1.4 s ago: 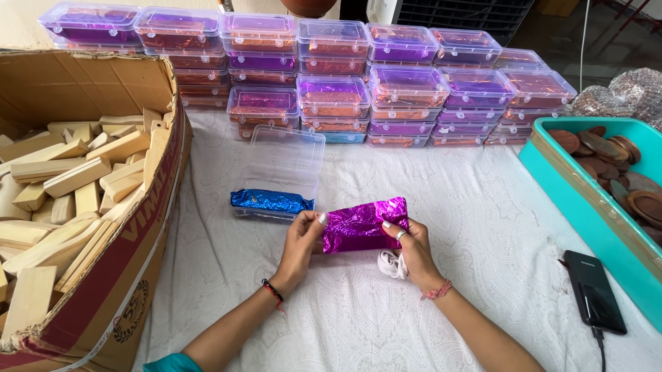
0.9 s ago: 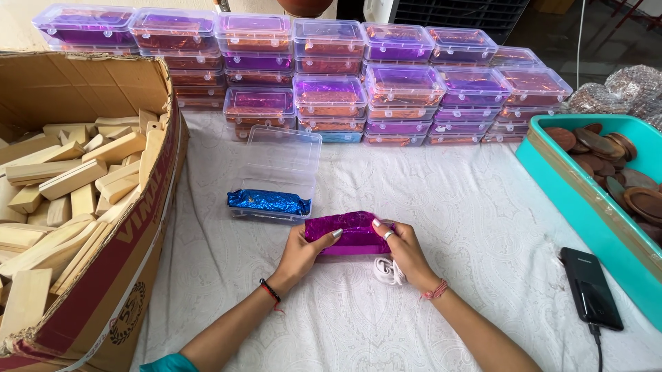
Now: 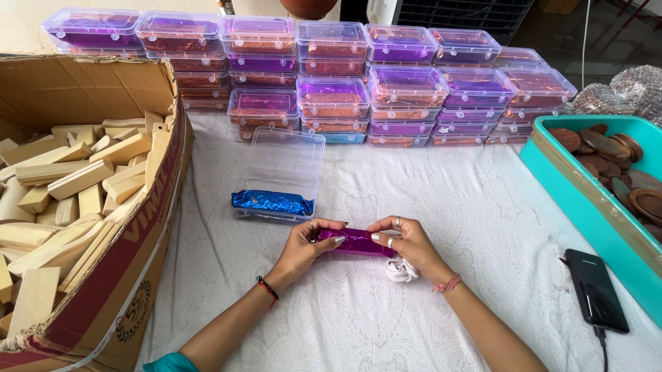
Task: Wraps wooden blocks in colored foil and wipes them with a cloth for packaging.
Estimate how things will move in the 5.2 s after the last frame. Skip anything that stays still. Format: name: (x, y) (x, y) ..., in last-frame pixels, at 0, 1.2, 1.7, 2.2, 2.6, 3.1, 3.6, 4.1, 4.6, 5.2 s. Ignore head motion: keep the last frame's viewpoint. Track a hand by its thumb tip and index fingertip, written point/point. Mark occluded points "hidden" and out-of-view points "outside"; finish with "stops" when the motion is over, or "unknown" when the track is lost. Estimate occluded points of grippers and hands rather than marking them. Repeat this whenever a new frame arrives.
magenta foil-wrapped block: (357, 242) (368, 222) (330, 204) (335, 209) (324, 205) (326, 209) (326, 210) (329, 209) (327, 201) (332, 94)
blue foil-wrapped block: (272, 203) (281, 207) (320, 230) (315, 228) (315, 228) (315, 228) (311, 227) (316, 226) (320, 218) (335, 105)
clear plastic box with hinged lid: (275, 197) (287, 202) (328, 226) (327, 225) (327, 225) (324, 224) (323, 223) (326, 224) (324, 214) (333, 107)
left hand: (339, 239)/(342, 230) (256, 195)/(245, 181) (301, 215)/(290, 193) (311, 213)/(318, 202) (312, 213)/(314, 210) (274, 194)/(282, 182) (285, 204)/(293, 190) (293, 211)/(294, 193) (300, 207)/(290, 179) (303, 101)/(290, 88)
right hand: (376, 235)/(371, 229) (390, 235)/(387, 217) (349, 214)/(343, 198) (349, 223)/(345, 213) (357, 228)/(341, 217) (400, 181)/(377, 185) (358, 237)/(357, 227) (340, 262)/(355, 230) (344, 248)/(356, 219) (353, 265)/(356, 248)

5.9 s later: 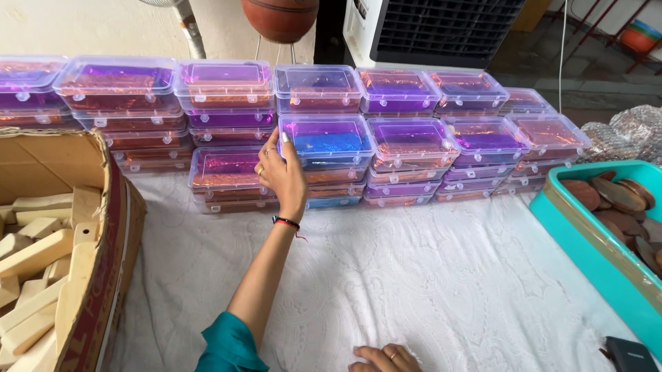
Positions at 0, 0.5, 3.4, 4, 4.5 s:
magenta foil-wrapped block: (323, 128) (361, 136) stops
blue foil-wrapped block: (326, 145) (365, 154) stops
clear plastic box with hinged lid: (326, 144) (364, 154) stops
rounded wooden block: hidden hidden hidden (148, 198) (78, 195)
left hand: (286, 139)/(279, 131) (284, 144)/(274, 139) (110, 241)/(101, 211) (170, 209)/(156, 225) (96, 217)/(80, 217)

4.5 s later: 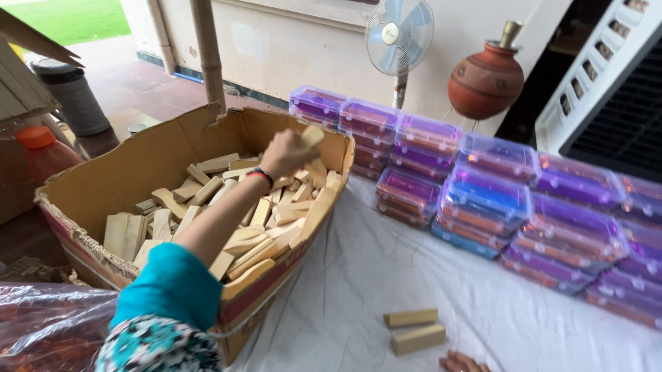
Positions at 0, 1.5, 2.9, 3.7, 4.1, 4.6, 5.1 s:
small white cloth: hidden (500, 364) (470, 313) (466, 304) (450, 321) (474, 318) (473, 316)
rounded wooden block: (310, 138) (382, 259) (451, 328) (446, 324) (458, 321) (454, 325) (458, 316)
left hand: (313, 152)/(304, 150) (391, 268)/(379, 249) (441, 288)/(477, 309) (444, 304)/(464, 310) (454, 308)/(471, 308) (451, 301)/(469, 299) (449, 303)/(468, 304)
right hand: outside/(440, 358) (497, 357)/(501, 349) (469, 339)/(460, 319) (466, 340)/(461, 311) (465, 343)/(454, 328) (479, 336)/(474, 326) (481, 338)/(472, 323)

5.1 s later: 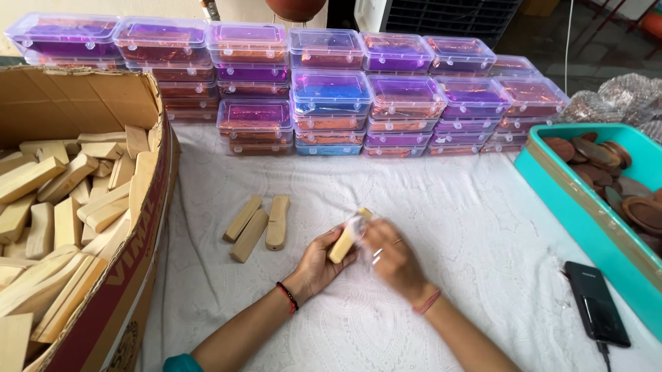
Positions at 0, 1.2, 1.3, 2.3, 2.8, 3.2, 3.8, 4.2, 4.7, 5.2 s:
small white cloth: (359, 231) (368, 225) (336, 249) (339, 258) (349, 231) (350, 223) (403, 241) (368, 230) (337, 238) (371, 236)
rounded wooden block: (350, 236) (350, 241) (349, 231) (359, 237) (344, 259) (349, 255) (376, 238) (353, 246) (359, 230) (354, 251)
left hand: (338, 228)/(355, 221) (338, 227)/(363, 232) (335, 228)/(357, 227) (343, 230)/(354, 220) (332, 224)/(360, 218) (317, 221)/(348, 220) (351, 231)/(354, 237) (339, 230)/(362, 232) (326, 226)/(356, 229) (332, 224)/(363, 236)
right hand: (371, 247)/(360, 238) (368, 244)/(366, 231) (350, 260)/(346, 252) (347, 268)/(343, 262) (364, 256)/(348, 238) (347, 264)/(345, 228) (395, 223)/(396, 220) (372, 248)/(368, 232) (345, 274)/(334, 253) (354, 269)/(365, 236)

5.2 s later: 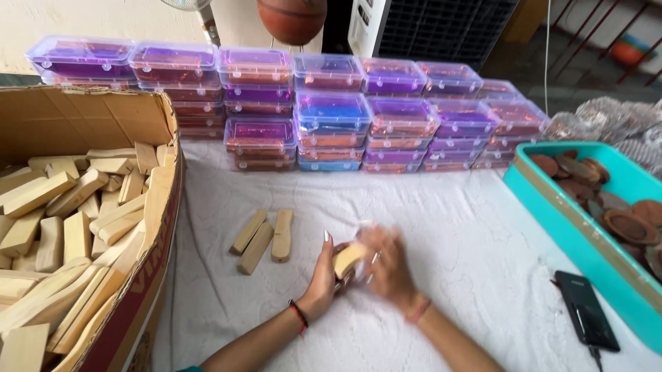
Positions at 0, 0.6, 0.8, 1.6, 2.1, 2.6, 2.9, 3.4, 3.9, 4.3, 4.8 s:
small white cloth: (366, 243) (441, 220) (443, 222) (341, 248) (335, 235) (355, 238) (358, 239) (386, 253) (357, 279) (369, 274) (372, 272)
rounded wooden block: (351, 257) (429, 210) (430, 214) stops
curved wooden block: (281, 235) hidden hidden (340, 239) (340, 253) (345, 259) (342, 252) (355, 247) (344, 248) (336, 237) (347, 255)
left hand: (328, 233)/(358, 244) (312, 233)/(302, 208) (296, 235)/(299, 209) (333, 235)/(338, 212) (313, 227)/(355, 228) (350, 249)/(353, 239) (349, 247)/(357, 229) (352, 255)/(365, 239) (343, 259)/(358, 241) (337, 245)/(349, 235) (333, 270)/(355, 251)
right hand: (351, 275)/(361, 243) (436, 223)/(441, 204) (442, 227)/(444, 212) (351, 266)/(342, 246) (354, 259)/(343, 239) (367, 241)/(367, 233) (368, 242)/(369, 236) (391, 233)/(390, 228) (380, 245)/(377, 239) (389, 238)/(381, 232) (366, 265)/(364, 247)

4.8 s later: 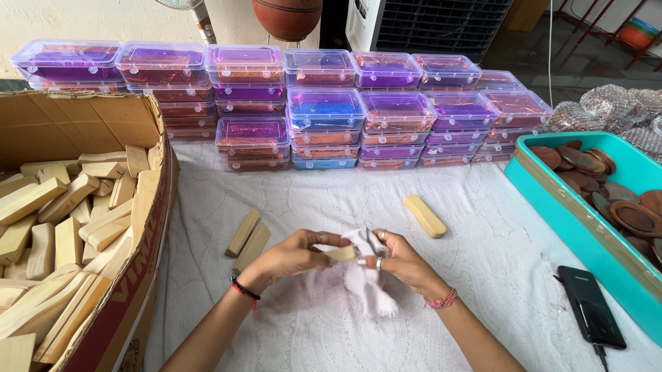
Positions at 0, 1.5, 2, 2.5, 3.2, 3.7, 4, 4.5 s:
small white cloth: (366, 271) (347, 239) (356, 246) (340, 264) (349, 250) (330, 263) (352, 236) (326, 261)
curved wooden block: (337, 254) (329, 258) (340, 267) (336, 247) (333, 264) (341, 233) (334, 260) (334, 235)
left hand: (326, 270)/(349, 249) (308, 225)/(342, 230) (331, 241)/(348, 241) (328, 237)/(344, 231) (323, 235)/(343, 253) (318, 233)/(341, 245) (318, 235)/(345, 252) (313, 235)/(336, 234)
right hand: (360, 264)/(358, 244) (351, 259)/(347, 241) (348, 254)/(353, 240) (356, 258)/(349, 232) (343, 260)/(333, 239) (333, 263)/(326, 246) (358, 253)/(340, 228) (349, 274)/(326, 247)

